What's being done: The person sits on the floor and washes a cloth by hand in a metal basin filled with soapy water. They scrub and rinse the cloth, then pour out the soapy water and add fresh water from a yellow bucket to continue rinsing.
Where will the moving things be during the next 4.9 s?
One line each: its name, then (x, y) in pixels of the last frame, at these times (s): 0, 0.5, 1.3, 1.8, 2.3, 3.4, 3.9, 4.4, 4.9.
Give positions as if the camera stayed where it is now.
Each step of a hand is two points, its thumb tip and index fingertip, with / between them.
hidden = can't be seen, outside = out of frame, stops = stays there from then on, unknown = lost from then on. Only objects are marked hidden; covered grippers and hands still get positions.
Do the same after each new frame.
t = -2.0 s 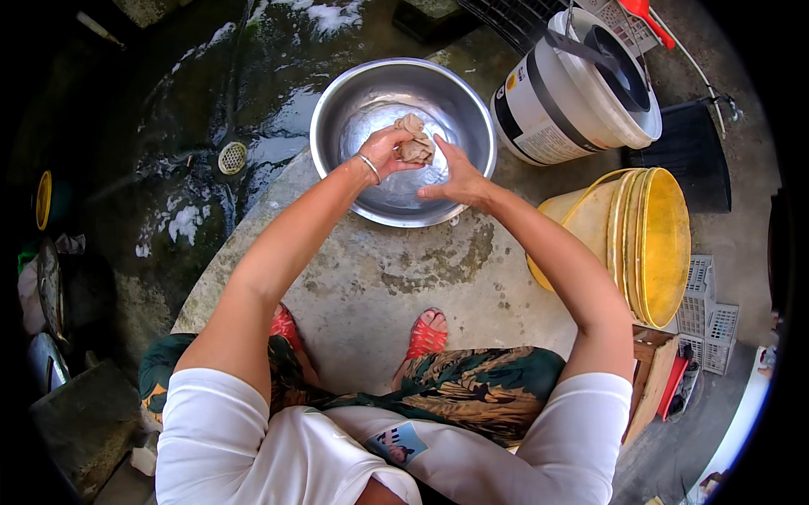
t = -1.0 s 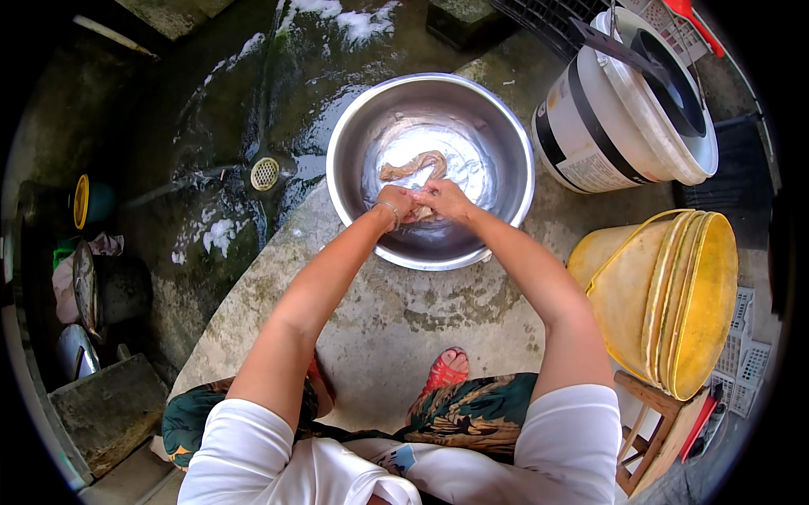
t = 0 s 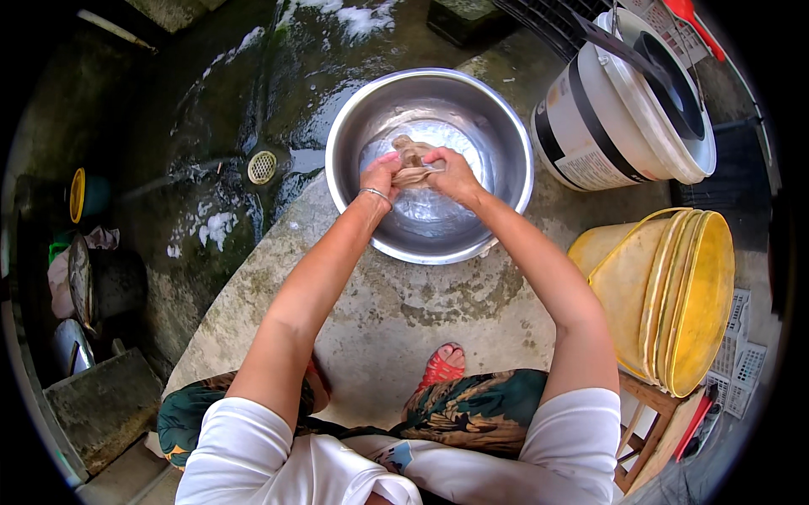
beige cloth: (412, 164) (421, 162) (427, 168) (397, 189) (430, 176) hidden (420, 174) (411, 177) (402, 179)
left hand: (400, 161)/(401, 155) (407, 182)/(403, 182) (385, 168)/(381, 167) (381, 162)/(398, 167) (398, 154)/(412, 163) (379, 161)/(400, 167) (386, 160)/(403, 166) (396, 163)/(409, 168) (387, 166)/(407, 172)
right hand: (430, 178)/(428, 166) (425, 178)/(427, 180) (435, 179)/(438, 169) (399, 177)/(403, 178) (438, 138)/(449, 137) (402, 174)/(402, 173) (434, 141)/(453, 132) (376, 175)/(384, 180) (403, 178)/(404, 168)

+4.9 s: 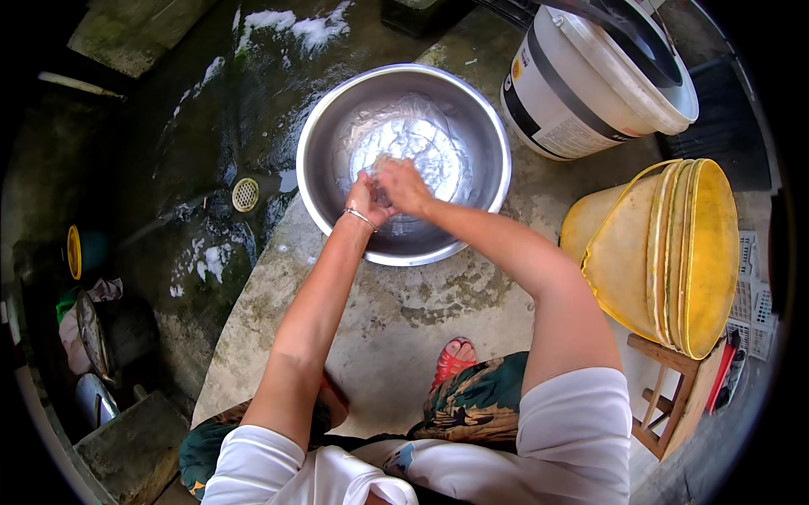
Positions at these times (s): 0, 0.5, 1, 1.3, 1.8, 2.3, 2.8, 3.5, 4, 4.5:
beige cloth: (379, 183) (390, 179) (391, 179) (391, 179) (390, 179) (390, 179) (389, 186) (398, 178) (380, 185) (395, 182)
left hand: (362, 172)/(384, 174) (359, 166)/(381, 170) (353, 168)/(368, 184) (358, 172)/(377, 178) (367, 163)/(383, 165) (363, 172)/(379, 179) (372, 161)/(382, 169) (377, 191)/(369, 180) (356, 167)/(382, 175) (354, 169)/(367, 180)
right hand: (379, 182)/(379, 171) (405, 146)/(414, 121) (344, 201)/(347, 192) (414, 149)/(418, 129) (355, 174)/(361, 180) (388, 173)/(390, 157) (406, 147)/(427, 155) (424, 160)/(425, 148) (351, 196)/(359, 197) (405, 161)/(415, 151)

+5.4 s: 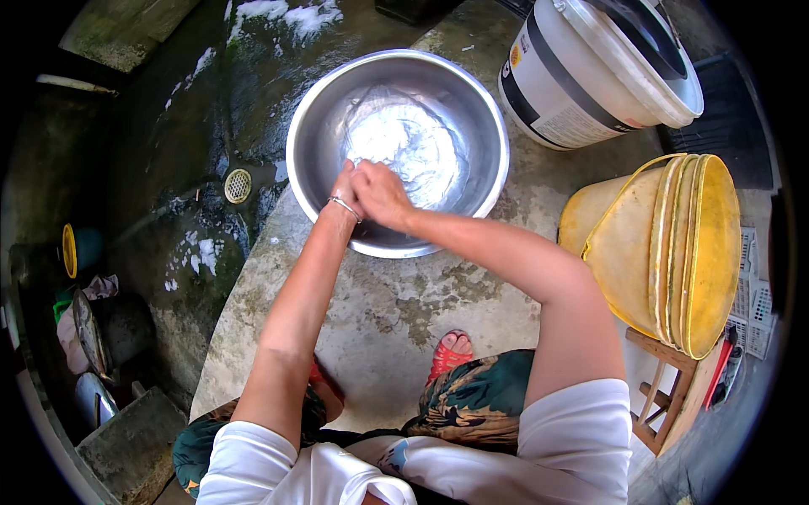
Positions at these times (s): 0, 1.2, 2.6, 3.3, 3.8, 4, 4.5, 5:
beige cloth: hidden hidden (165, 165) (215, 154) (212, 158) (199, 180) (245, 250) (515, 488)
round metal basin: (398, 153) (398, 153) (333, 41) (265, 129) (335, 179) (337, 185) (539, 63) (659, 191)
left hand: (357, 163)/(373, 168) (345, 141)/(378, 129) (157, 160)/(158, 175) (206, 145)/(200, 160) (205, 139)/(207, 153) (195, 154)/(194, 166) (143, 274)/(140, 291) (595, 420)/(565, 451)
right hand: (358, 174)/(364, 176) (352, 159)/(339, 145) (406, 92)/(415, 62) (417, 90)/(311, 56) (521, 179)/(475, 144) (574, 213)/(563, 141) (710, 307)/(749, 224) (698, 297)/(693, 295)

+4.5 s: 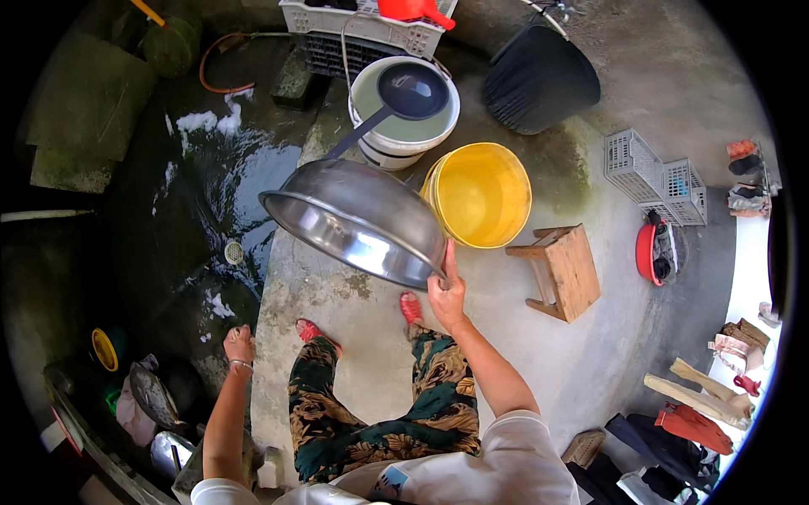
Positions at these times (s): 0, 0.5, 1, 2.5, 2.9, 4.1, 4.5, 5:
beige cloth: (294, 299) (374, 332) (459, 278) (453, 209) stops
round metal basin: (358, 222) (478, 195) (473, 196) (498, 183) (473, 184) (469, 191) (468, 187) (478, 190)
red plastic water scoop: (407, 8) (407, 8) (407, 8) (548, 32) (603, 81) (589, 79) (601, 103) (584, 179)
left hand: (245, 326)/(245, 334) (371, 310)/(374, 317) (461, 253)/(463, 262) (488, 212)/(486, 204) (450, 242)/(428, 251) (463, 258)/(454, 248) (460, 253)/(452, 246) (468, 252)/(461, 244)
right hand: (437, 275)/(453, 243) (518, 246)/(517, 245) (519, 236)/(520, 239) (537, 46)/(529, 43) (586, 91)/(588, 93) (580, 73)/(578, 74) (601, 98)/(588, 99) (590, 163)/(575, 166)

